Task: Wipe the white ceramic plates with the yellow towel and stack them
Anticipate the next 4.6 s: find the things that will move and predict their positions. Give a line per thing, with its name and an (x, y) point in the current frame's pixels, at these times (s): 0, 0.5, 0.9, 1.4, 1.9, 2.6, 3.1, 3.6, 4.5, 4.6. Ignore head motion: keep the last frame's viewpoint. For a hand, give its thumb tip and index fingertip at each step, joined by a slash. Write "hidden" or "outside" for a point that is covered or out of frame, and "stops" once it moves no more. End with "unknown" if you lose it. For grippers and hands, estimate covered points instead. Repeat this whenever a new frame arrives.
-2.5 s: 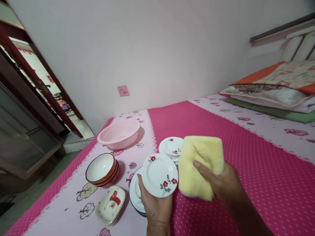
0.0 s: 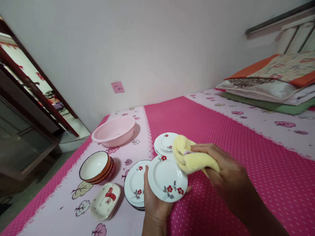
small white plate with red flowers: (167, 178) (166, 179) (166, 180) (165, 181) (155, 182) (172, 180) (168, 177) (164, 174) (161, 174) (161, 173)
yellow towel: (192, 158) (167, 195) (163, 186) (173, 173) (179, 181) (184, 165) (167, 179) (170, 205) (177, 211) (177, 208)
right hand: (206, 162)/(192, 152) (175, 203)/(163, 202) (166, 183)/(163, 186) (180, 173)/(172, 172) (181, 170)/(177, 170) (190, 162)/(180, 153) (180, 192)/(158, 180) (184, 208)/(175, 218) (166, 202)/(165, 192) (167, 198)/(165, 193)

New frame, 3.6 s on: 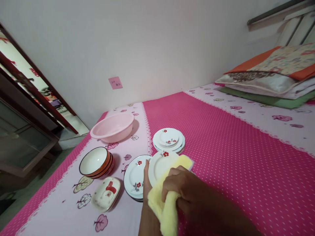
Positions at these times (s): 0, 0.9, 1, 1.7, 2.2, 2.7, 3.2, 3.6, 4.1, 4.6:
small white plate with red flowers: (162, 167) (159, 168) (159, 167) (157, 160) (155, 163) (153, 167) (149, 167) (157, 167) (167, 171) (167, 187)
yellow towel: (167, 195) (175, 201) (174, 199) (180, 182) (179, 186) (179, 191) (189, 168) (177, 161) (179, 154) (166, 166)
left hand: (150, 160)/(165, 156) (142, 159)/(159, 152) (142, 160)/(161, 153) (136, 161)/(147, 149) (135, 163)/(150, 151) (131, 165)/(152, 150) (129, 167)/(148, 150) (140, 164)/(149, 153) (152, 163)/(161, 154) (155, 161)/(160, 154)
right hand: (181, 199)/(172, 208) (164, 194)/(163, 184) (165, 190)/(163, 185) (172, 157)/(168, 161) (171, 163)/(168, 165) (168, 166)/(168, 174) (186, 147)/(179, 149) (171, 158)/(169, 149) (180, 156)/(173, 145) (172, 175)/(159, 172)

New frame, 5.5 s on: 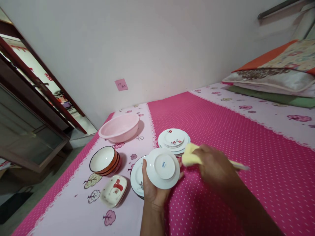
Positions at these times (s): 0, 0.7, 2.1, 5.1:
small white plate with red flowers: (163, 168) (173, 174) hidden (155, 185)
yellow towel: (177, 161) (181, 157) (193, 184) (167, 169)
left hand: (145, 159)/(164, 152) (158, 160)/(169, 154) unknown

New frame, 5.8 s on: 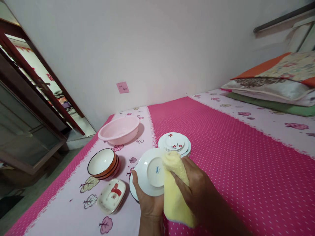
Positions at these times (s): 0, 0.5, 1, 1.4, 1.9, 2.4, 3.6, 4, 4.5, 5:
small white plate with red flowers: (153, 172) (153, 169) (163, 174) (171, 178) (171, 184) (167, 173) (174, 165) (175, 166) (185, 167) (188, 160)
yellow towel: (177, 189) (168, 205) (185, 170) (221, 160) (178, 171) (177, 204) (204, 182) (209, 173) (200, 167) (185, 176)
left hand: (137, 169)/(152, 159) (140, 166)/(160, 156) (158, 167)/(175, 162) (150, 165)/(167, 157) (157, 165)/(169, 159) (150, 163)/(177, 161) (161, 163)/(165, 157) (164, 167)/(168, 160) (182, 170)/(183, 160) (181, 174)/(181, 163)
right hand: (176, 173)/(170, 162) (166, 188)/(163, 185) (189, 153)/(183, 154) (219, 148)/(217, 145) (183, 175)/(171, 170) (184, 204)/(177, 214) (190, 158)/(188, 154) (198, 152)/(198, 149) (198, 155)/(191, 145) (194, 183)/(188, 188)

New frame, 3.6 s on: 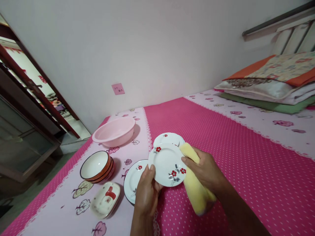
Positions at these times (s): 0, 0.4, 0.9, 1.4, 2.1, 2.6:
small white plate with red flowers: (167, 165) (168, 166) (177, 166) (180, 159) (168, 162) (166, 161)
yellow towel: (196, 180) (201, 171) (192, 165) (177, 175) (228, 148) hidden
left hand: (155, 163)/(158, 157) (157, 167)/(162, 161) (175, 169)/(176, 160) (173, 173)/(174, 162) (157, 166)/(158, 157) (157, 165)/(156, 155)
right hand: (183, 157)/(181, 154) (190, 151)/(190, 148) (190, 154)/(184, 144) (185, 182)/(179, 187) (211, 158)/(200, 154) unknown

